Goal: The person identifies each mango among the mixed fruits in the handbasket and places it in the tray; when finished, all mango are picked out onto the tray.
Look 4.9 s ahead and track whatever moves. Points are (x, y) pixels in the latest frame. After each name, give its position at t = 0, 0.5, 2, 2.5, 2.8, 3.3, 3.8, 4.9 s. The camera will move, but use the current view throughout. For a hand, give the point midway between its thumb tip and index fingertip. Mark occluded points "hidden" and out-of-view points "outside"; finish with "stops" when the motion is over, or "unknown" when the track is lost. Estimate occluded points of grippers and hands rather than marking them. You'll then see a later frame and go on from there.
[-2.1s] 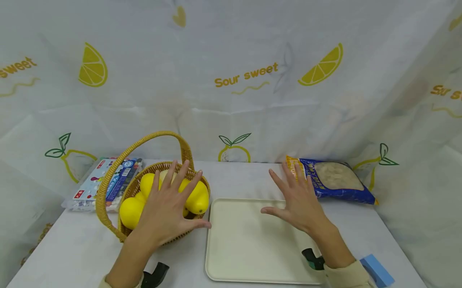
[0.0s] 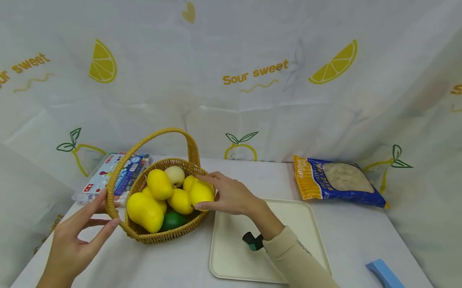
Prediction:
yellow mango: (202, 194) (202, 195) (241, 186) (238, 204) (235, 209) (232, 214) (227, 215) (225, 216)
right hand: (201, 191) (201, 195) (246, 189) (242, 206) (240, 211) (236, 217) (232, 218) (234, 213)

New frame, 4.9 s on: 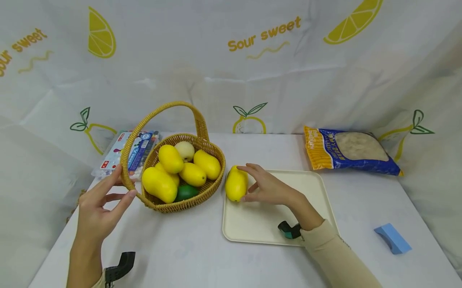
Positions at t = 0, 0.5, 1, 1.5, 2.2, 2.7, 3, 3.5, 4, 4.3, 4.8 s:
large curved yellow mango: (160, 184) (160, 184) (160, 184) (160, 184) (160, 184) (160, 184) (160, 184) (158, 184) (157, 183) (157, 180) (169, 170)
right hand: (244, 184) (246, 179) (235, 167) (210, 165) (187, 166) (170, 176) (163, 184) (159, 188) (157, 190) (159, 186) (171, 173)

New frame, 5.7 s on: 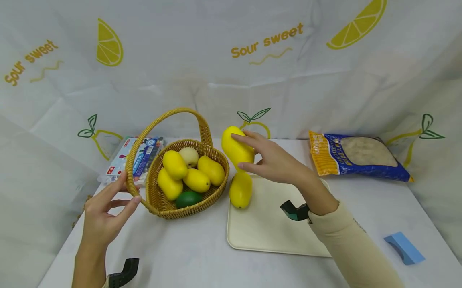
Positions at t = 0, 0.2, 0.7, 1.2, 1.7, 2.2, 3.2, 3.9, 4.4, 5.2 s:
large curved yellow mango: (238, 148) (250, 147) (267, 156) (267, 171) (265, 180) (262, 184) (262, 189) (263, 189) (262, 188) (261, 185)
right hand: (240, 151) (255, 149) (273, 159) (272, 172) (273, 182) (269, 187) (270, 192) (271, 189) (273, 184) (266, 168)

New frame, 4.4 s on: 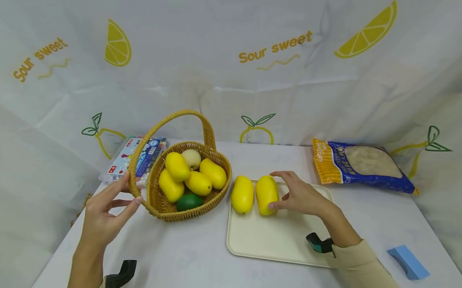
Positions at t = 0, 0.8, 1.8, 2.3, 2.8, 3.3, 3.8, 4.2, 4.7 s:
yellow mango: (177, 166) (177, 166) (177, 166) (177, 166) (177, 166) (176, 166) (177, 165) (180, 161) (197, 154)
right hand: (275, 191) (269, 174) (209, 171) (186, 167) (176, 168) (173, 172) (177, 170) (179, 164) (202, 151)

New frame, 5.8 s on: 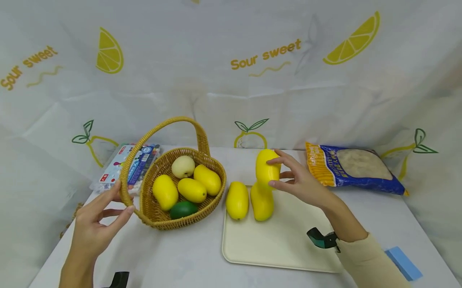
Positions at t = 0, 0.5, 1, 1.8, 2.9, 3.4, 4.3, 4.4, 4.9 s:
yellow mango: (268, 169) (291, 189) (288, 199) (287, 202) (285, 201) (286, 201) stops
right hand: (274, 174) (299, 189) (294, 199) (295, 204) (294, 204) (295, 203) (291, 190) (288, 187) (264, 180)

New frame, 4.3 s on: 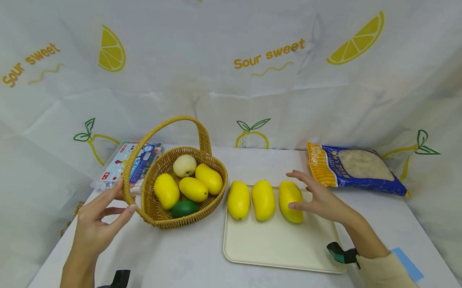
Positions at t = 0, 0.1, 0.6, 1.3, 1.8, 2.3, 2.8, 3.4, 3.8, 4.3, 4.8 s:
small yellow mango: (193, 189) (193, 189) (193, 189) (193, 189) (193, 189) (193, 189) (193, 189) (193, 190) (193, 190) (193, 186) (194, 179)
right hand: (292, 190) (290, 187) (266, 180) (226, 175) (202, 186) (189, 188) (188, 191) (191, 194) (192, 192) (191, 187) (193, 180)

